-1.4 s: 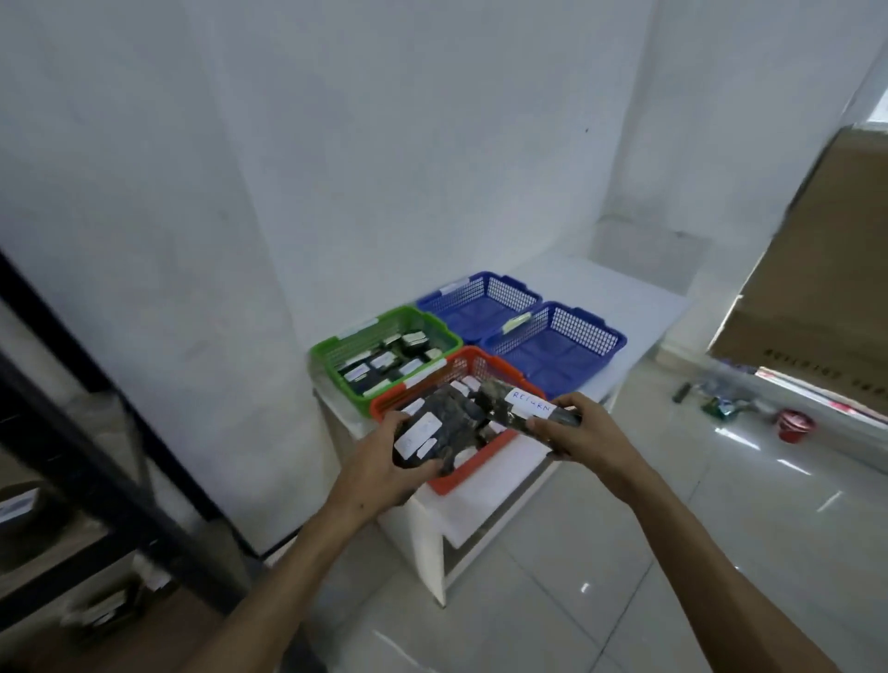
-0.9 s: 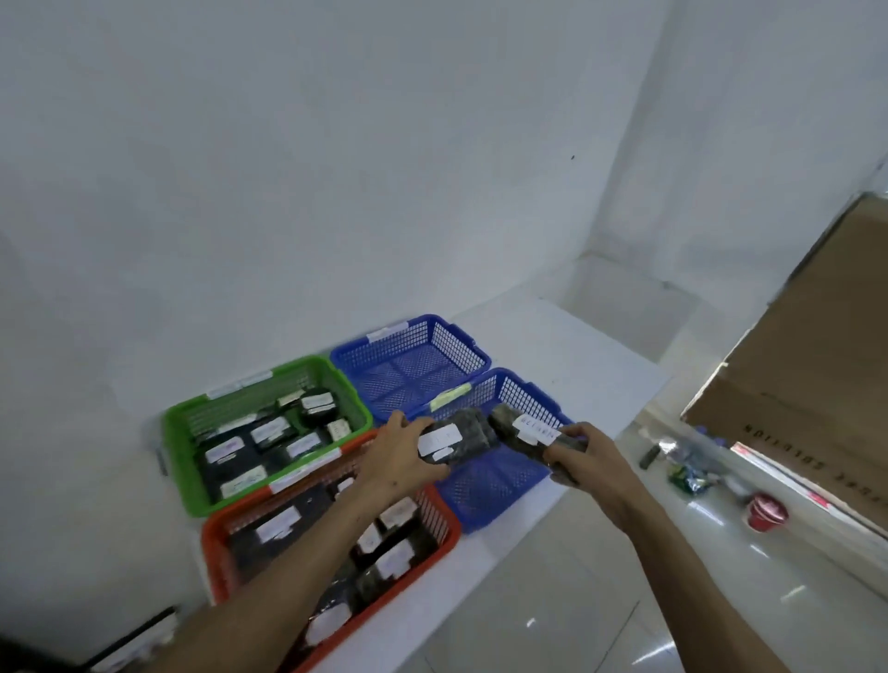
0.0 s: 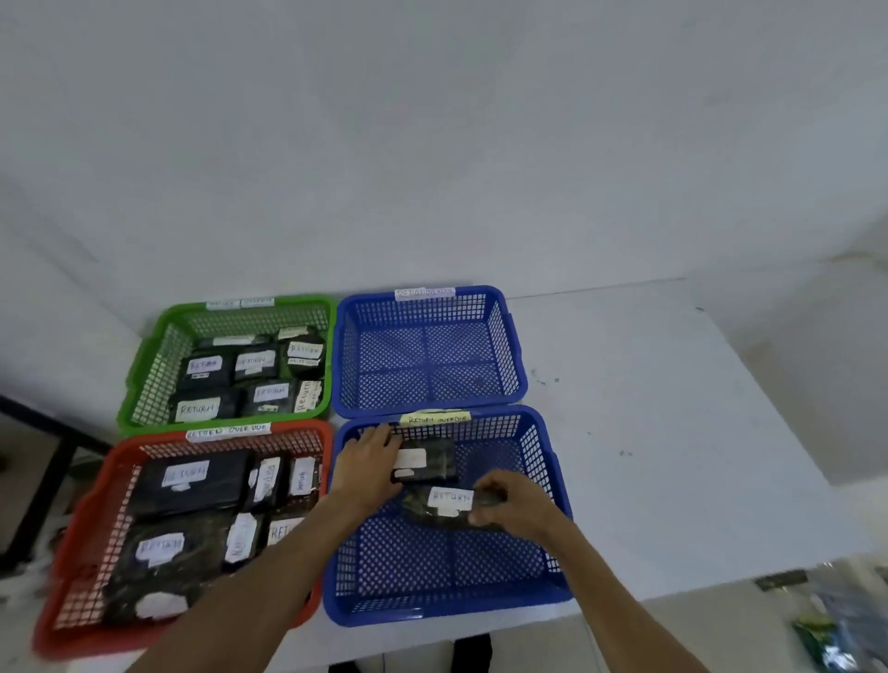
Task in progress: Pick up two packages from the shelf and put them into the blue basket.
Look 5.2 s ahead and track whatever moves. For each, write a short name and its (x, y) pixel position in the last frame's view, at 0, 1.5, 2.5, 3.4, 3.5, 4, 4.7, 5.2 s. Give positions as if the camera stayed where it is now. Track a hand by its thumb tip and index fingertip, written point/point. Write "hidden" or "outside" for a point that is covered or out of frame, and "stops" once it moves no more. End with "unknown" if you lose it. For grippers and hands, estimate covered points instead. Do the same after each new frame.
long dark package with white label: (451, 504) hidden hidden hidden hidden hidden (413, 504) (413, 504)
left hand: (400, 483)/(397, 441) (15, 625)/(29, 562) outside outside outside outside outside outside
right hand: (473, 525)/(475, 497) (133, 546)/(155, 500) outside outside outside outside outside outside

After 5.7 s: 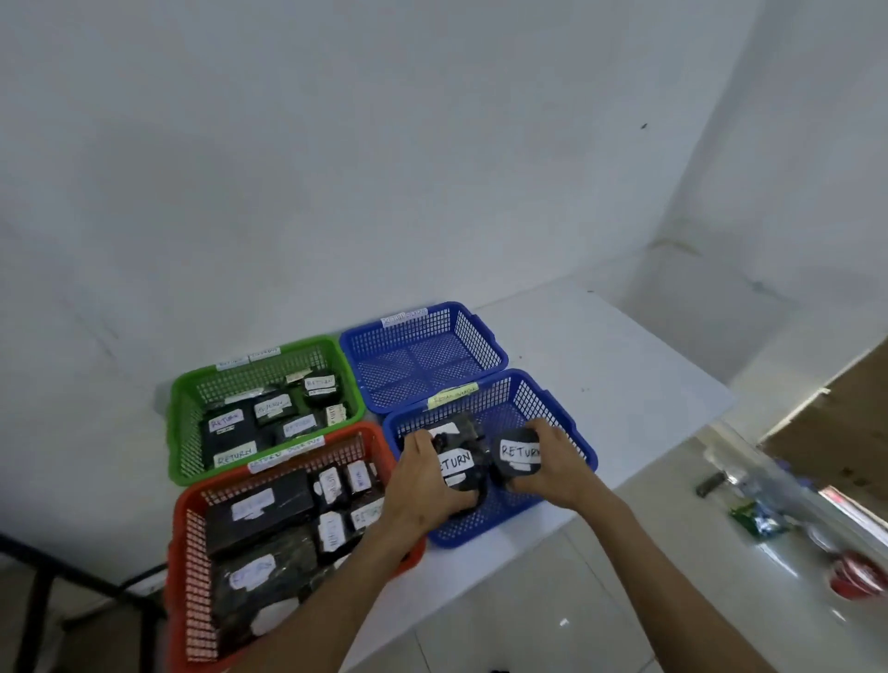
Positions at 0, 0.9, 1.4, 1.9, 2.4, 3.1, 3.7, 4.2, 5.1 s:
round black RETURN package: (459, 470) (461, 493) (451, 503) stops
round dark gray RETURN package: (518, 455) (494, 482) (500, 486) stops
small flat dark package: outside outside outside outside outside outside outside outside (190, 644)
small narrow RETURN package: outside outside outside outside outside outside outside outside (307, 642)
left hand: (481, 496)/(438, 446) (487, 505)/(435, 452) (304, 553)/(269, 485) outside outside outside outside outside (151, 645)/(157, 633)
right hand: (508, 490)/(522, 436) (496, 508)/(486, 453) (351, 491)/(354, 453) outside outside outside outside outside (310, 671)/(340, 646)

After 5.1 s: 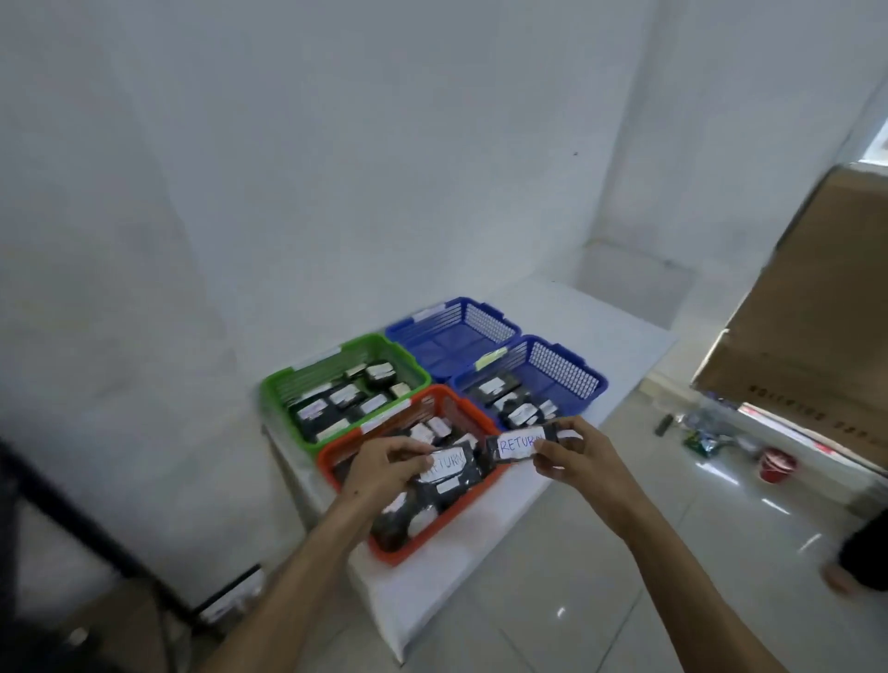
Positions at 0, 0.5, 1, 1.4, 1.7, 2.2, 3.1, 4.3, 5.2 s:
small flat dark package: (447, 468) (538, 367) (536, 357) (527, 362) (530, 367) (524, 371) hidden hidden hidden
small narrow RETURN package: (522, 443) (595, 355) (564, 344) (544, 343) (538, 353) (527, 369) hidden hidden hidden
left hand: (431, 465)/(434, 457) (528, 368)/(528, 361) (527, 362)/(525, 358) (526, 367)/(517, 364) (530, 374)/(517, 363) (538, 391)/(517, 375) (528, 367)/(510, 356) outside outside
right hand: (538, 444)/(544, 436) (604, 348)/(610, 344) (568, 346)/(570, 340) (546, 346)/(553, 342) (543, 355)/(532, 343) (536, 375)/(525, 360) (527, 348)/(521, 347) outside outside/(62, 657)

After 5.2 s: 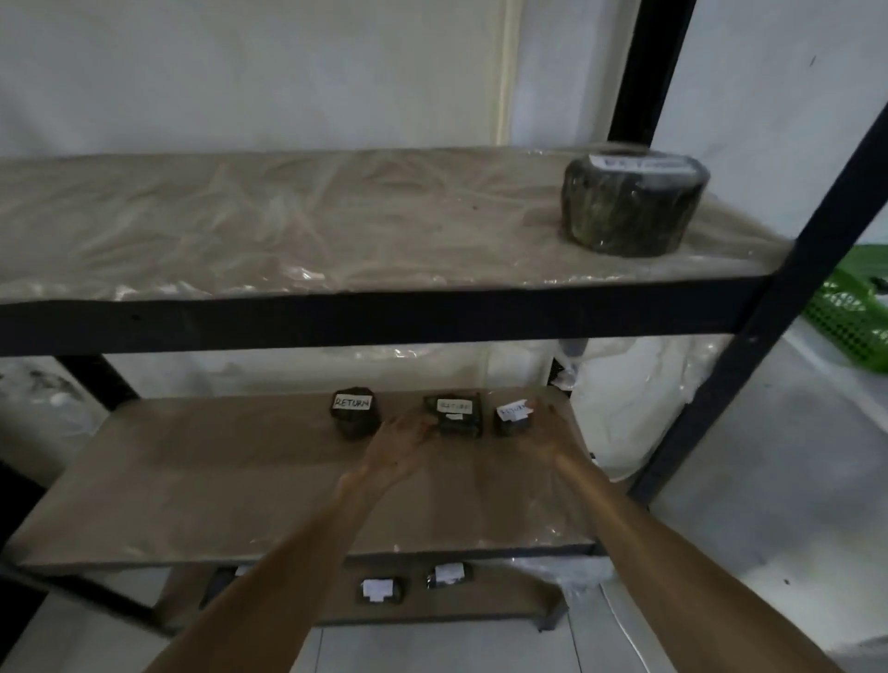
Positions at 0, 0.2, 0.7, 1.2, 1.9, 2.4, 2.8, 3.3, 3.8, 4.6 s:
squarish dark RETURN package: (454, 413) (457, 414) (455, 418) (453, 454) outside hidden outside outside outside outside
small black package with white label: (513, 416) (509, 417) (517, 428) (519, 449) outside hidden hidden outside outside outside
left hand: (433, 438)/(438, 431) (446, 406)/(440, 386) (449, 434)/(433, 403) (460, 458)/(443, 442) outside unknown
right hand: (514, 433)/(528, 414) (507, 405)/(521, 393) (511, 434)/(527, 426) (518, 446)/(530, 444) unknown

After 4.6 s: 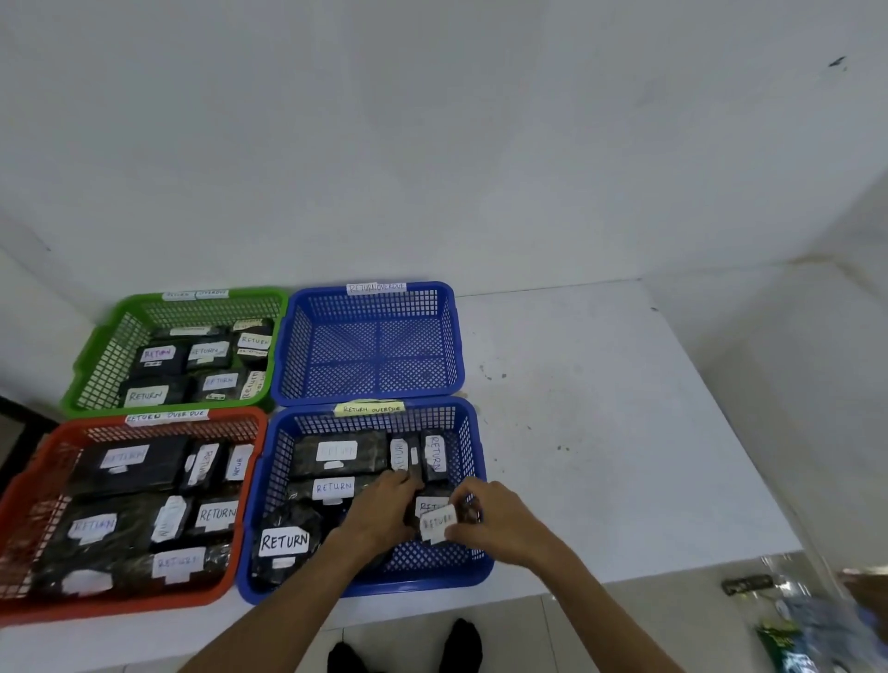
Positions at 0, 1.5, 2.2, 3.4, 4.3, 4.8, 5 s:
small black package with white label: (441, 523) (427, 552) stops
left hand: (416, 532)/(418, 481) (223, 547)/(244, 514) outside outside outside outside outside
right hand: (446, 535)/(454, 506) (302, 501)/(306, 490) outside outside outside outside outside

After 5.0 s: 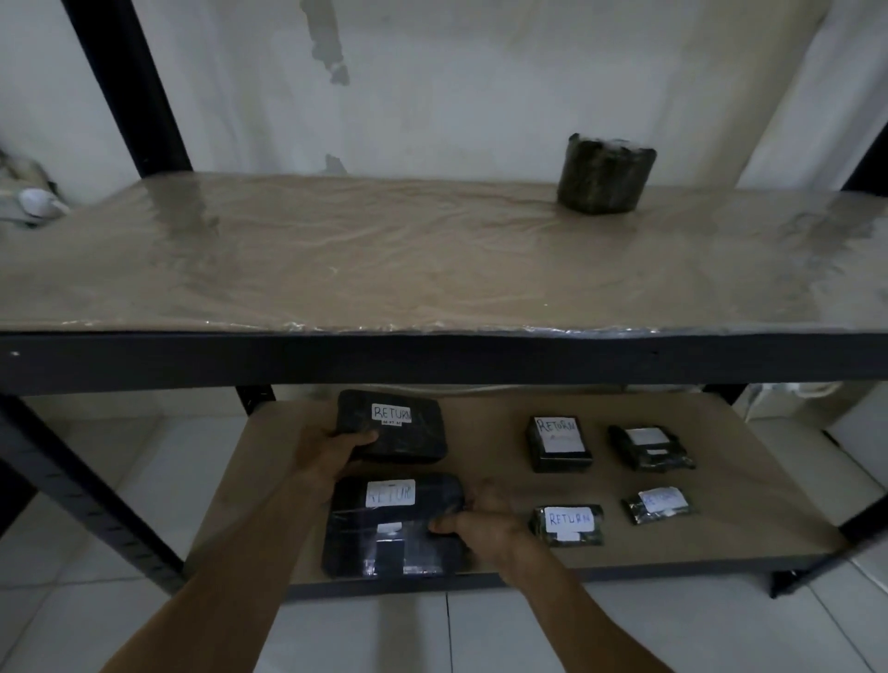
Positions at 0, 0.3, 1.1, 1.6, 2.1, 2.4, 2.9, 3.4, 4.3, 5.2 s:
flat black RETURN box: (391, 425) (379, 440) hidden hidden hidden hidden outside outside outside outside
large flat black RETURN box: (394, 526) (431, 527) hidden hidden hidden hidden outside outside outside outside
left hand: (384, 437)/(368, 440) (368, 445)/(357, 456) unknown
right hand: (425, 529)/(439, 510) (470, 524)/(487, 503) unknown

